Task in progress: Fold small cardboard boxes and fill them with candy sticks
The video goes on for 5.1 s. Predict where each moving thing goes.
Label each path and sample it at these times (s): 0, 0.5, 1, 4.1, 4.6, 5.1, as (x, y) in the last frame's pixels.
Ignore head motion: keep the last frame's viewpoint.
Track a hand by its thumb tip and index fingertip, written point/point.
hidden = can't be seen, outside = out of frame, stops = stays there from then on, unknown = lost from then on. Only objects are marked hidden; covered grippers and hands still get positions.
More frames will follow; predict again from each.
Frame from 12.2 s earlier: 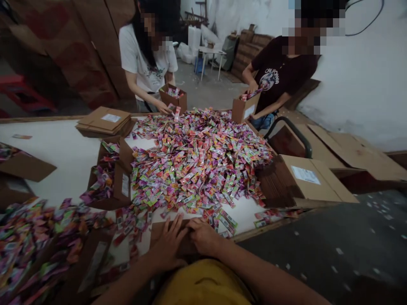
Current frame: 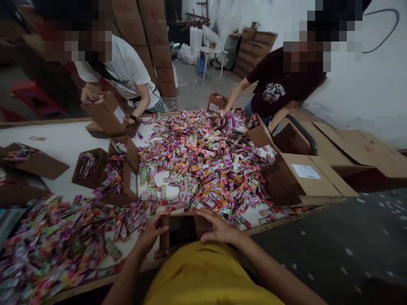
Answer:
left hand: (168, 224)/(171, 215) (182, 246)/(175, 229) (188, 241)/(178, 230) (199, 197)/(202, 185) unknown
right hand: (201, 244)/(195, 213) (198, 235)/(193, 222) (201, 233)/(194, 223) (213, 191)/(209, 195) (214, 183)/(209, 173) (223, 162)/(218, 159)

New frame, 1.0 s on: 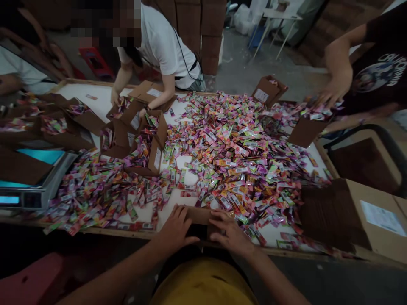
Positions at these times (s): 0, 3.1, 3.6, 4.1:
bunch of colorful candy sticks: hidden (229, 197) (237, 199) (234, 197)
left hand: (198, 239)/(190, 223) (219, 200)/(226, 189) unknown
right hand: (212, 236)/(207, 223) (236, 197)/(231, 200) (241, 191)/(237, 177) (261, 170)/(256, 165)

